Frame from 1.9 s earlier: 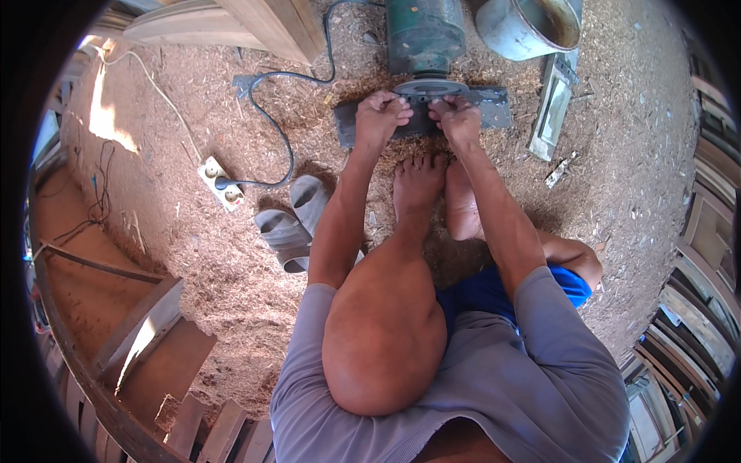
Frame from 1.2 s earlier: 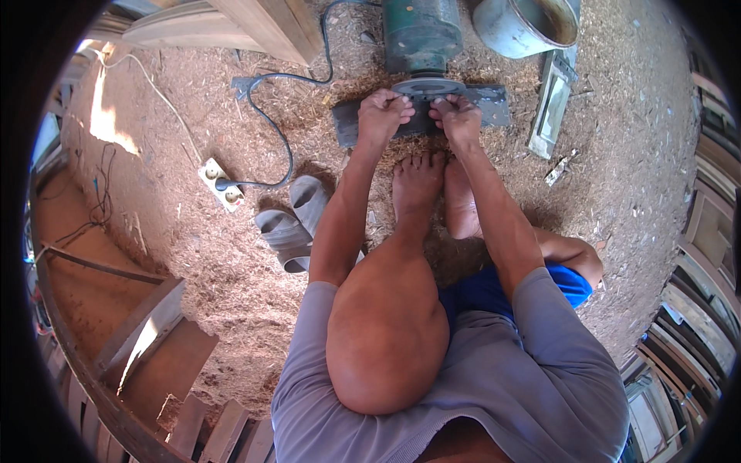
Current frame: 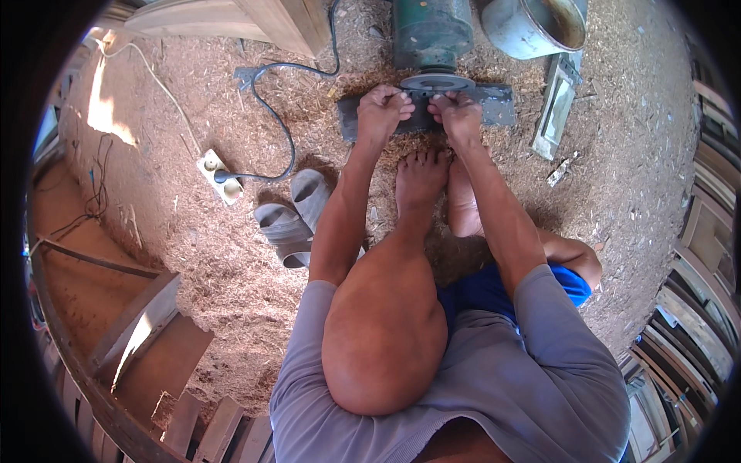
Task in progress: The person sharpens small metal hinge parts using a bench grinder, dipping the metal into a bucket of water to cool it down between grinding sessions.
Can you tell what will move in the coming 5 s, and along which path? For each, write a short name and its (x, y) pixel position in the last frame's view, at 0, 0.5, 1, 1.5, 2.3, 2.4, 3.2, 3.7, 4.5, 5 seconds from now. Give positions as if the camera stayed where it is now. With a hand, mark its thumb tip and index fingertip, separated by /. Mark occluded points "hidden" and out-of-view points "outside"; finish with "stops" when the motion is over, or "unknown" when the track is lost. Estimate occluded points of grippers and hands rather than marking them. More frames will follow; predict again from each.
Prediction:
small slotted metal blade: (421, 96) (418, 96) (414, 96) (410, 95) (399, 113) (400, 122) (442, 127) (443, 148) (458, 144) (466, 145)
left hand: (402, 95)/(403, 94) (400, 95)/(401, 94) (397, 94)/(397, 94) (393, 93)/(393, 94) (376, 109)/(379, 105) (378, 111)/(383, 105) (440, 152)/(437, 121) (452, 193)/(449, 120) (461, 157)/(459, 133) (463, 152)/(467, 135)
right hand: (437, 97)/(441, 95) (434, 95)/(436, 94) (431, 95)/(431, 96) (425, 94)/(426, 96) (418, 125)/(417, 120) (421, 135)/(420, 128) (445, 156)/(443, 151) (453, 172)/(453, 164) (477, 152)/(464, 146) (477, 153)/(468, 150)

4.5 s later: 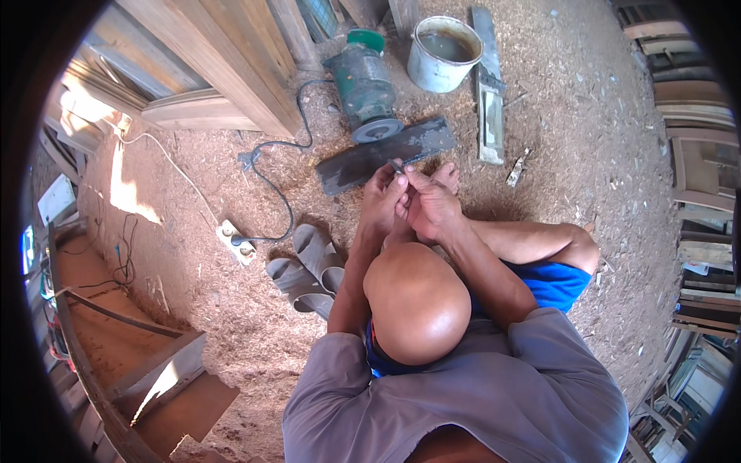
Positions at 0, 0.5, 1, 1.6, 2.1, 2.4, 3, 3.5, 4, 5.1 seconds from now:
small slotted metal blade: (397, 169) (406, 169) (410, 179) (404, 181) (406, 186) (408, 187) (408, 189) (407, 191) (411, 195) (432, 180)
left hand: (403, 178)/(401, 163) (407, 176)/(409, 163) (419, 187)/(425, 171) (394, 180)/(414, 180) (397, 176)/(417, 182) (397, 175)/(420, 181) (397, 177)/(420, 185) (393, 174)/(419, 184) (393, 176)/(419, 184) (420, 162)/(430, 155)
right hand: (409, 168)/(400, 168) (412, 170)/(406, 171) (417, 186)/(414, 189) (412, 185)/(407, 188) (413, 187)/(409, 189) (416, 190)/(413, 195) (414, 193)/(412, 198) (414, 197)/(414, 202) (416, 199)/(418, 206) (440, 187)/(437, 188)

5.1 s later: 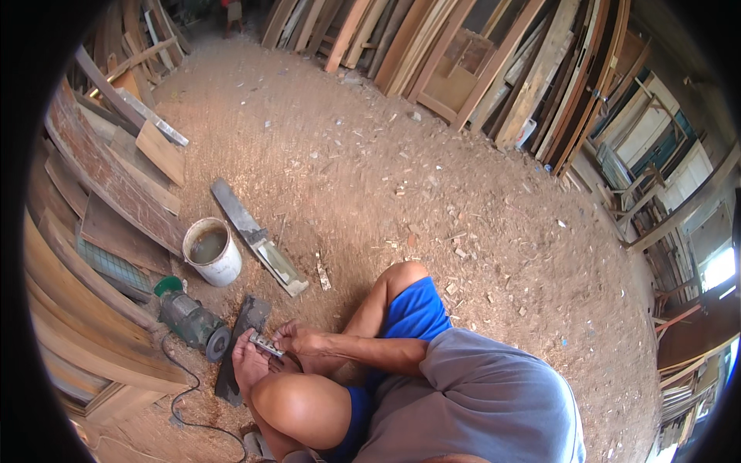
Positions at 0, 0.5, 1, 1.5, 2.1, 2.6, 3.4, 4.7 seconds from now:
small slotted metal blade: (266, 346) (258, 328) (258, 324) (258, 322) (259, 321) (259, 320) (276, 315) (246, 349)
left hand: (247, 344)/(251, 333) (234, 320)/(238, 314) (248, 321)/(246, 313) (256, 320)/(254, 320) (259, 322)/(257, 319) (256, 320)/(260, 318) (266, 328)/(263, 326) (245, 362)/(244, 362)
right hand: (275, 345)/(276, 347) (271, 330)/(270, 331) (268, 325)/(263, 320) (268, 326)/(263, 322) (268, 326)/(265, 321) (271, 319)/(268, 318) (290, 307)/(293, 312) (252, 343)/(253, 339)

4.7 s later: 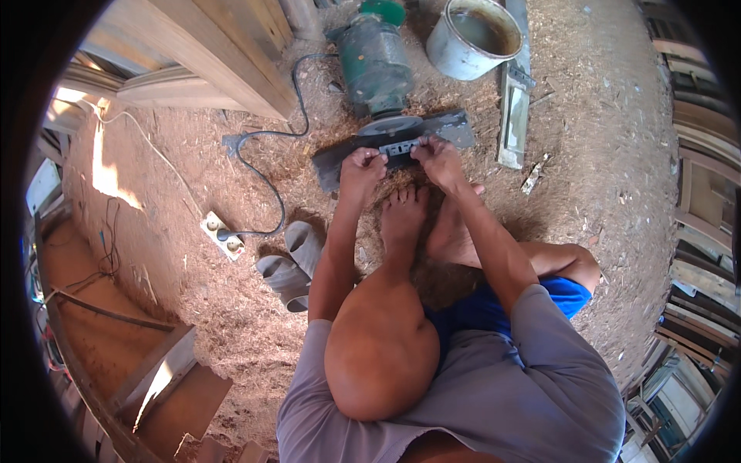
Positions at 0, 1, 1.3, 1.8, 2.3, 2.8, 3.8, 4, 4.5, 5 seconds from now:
small slotted metal blade: (398, 148) (394, 136) (395, 136) (394, 136) (392, 137) (392, 137) (396, 167) (397, 169) (395, 178) (402, 182)
left hand: (383, 157)/(381, 155) (379, 143)/(377, 142) (380, 140)/(379, 141) (378, 139)/(376, 141) (377, 139)/(374, 141) (378, 140)/(375, 141) (372, 160)/(375, 154) (379, 156)/(382, 150) (371, 152)/(383, 155) (395, 168)/(400, 161)
right hand: (413, 151)/(418, 148) (408, 139)/(412, 137) (409, 138)/(412, 137) (407, 138)/(410, 136) (405, 138)/(410, 136) (405, 138)/(409, 136) (413, 170)/(410, 168) (410, 178)/(408, 174) (406, 186)/(404, 187) (414, 183)/(411, 193)

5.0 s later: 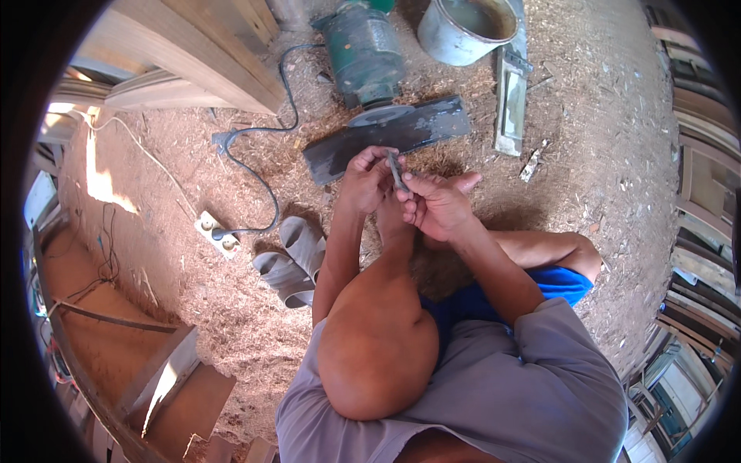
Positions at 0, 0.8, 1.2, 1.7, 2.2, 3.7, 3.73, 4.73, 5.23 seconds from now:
small slotted metal blade: (396, 172) (410, 171) (466, 176) (486, 186) (452, 197) (442, 196) (442, 197) (448, 186) (444, 181)
left hand: (389, 158)/(394, 151) (403, 158)/(409, 156) (455, 158)/(459, 160) (478, 167)/(476, 173) (430, 172)/(459, 151) (420, 174)/(451, 169) (423, 178)/(457, 168) (448, 194)/(470, 183) (433, 165)/(441, 153)
right hand: (409, 174)/(406, 184) (427, 167)/(422, 185) (490, 186)/(481, 202) (510, 197)/(498, 210) (468, 211)/(465, 203) (457, 201)/(450, 201) (458, 200)/(451, 199) (462, 193)/(456, 195) (461, 196)/(456, 192)

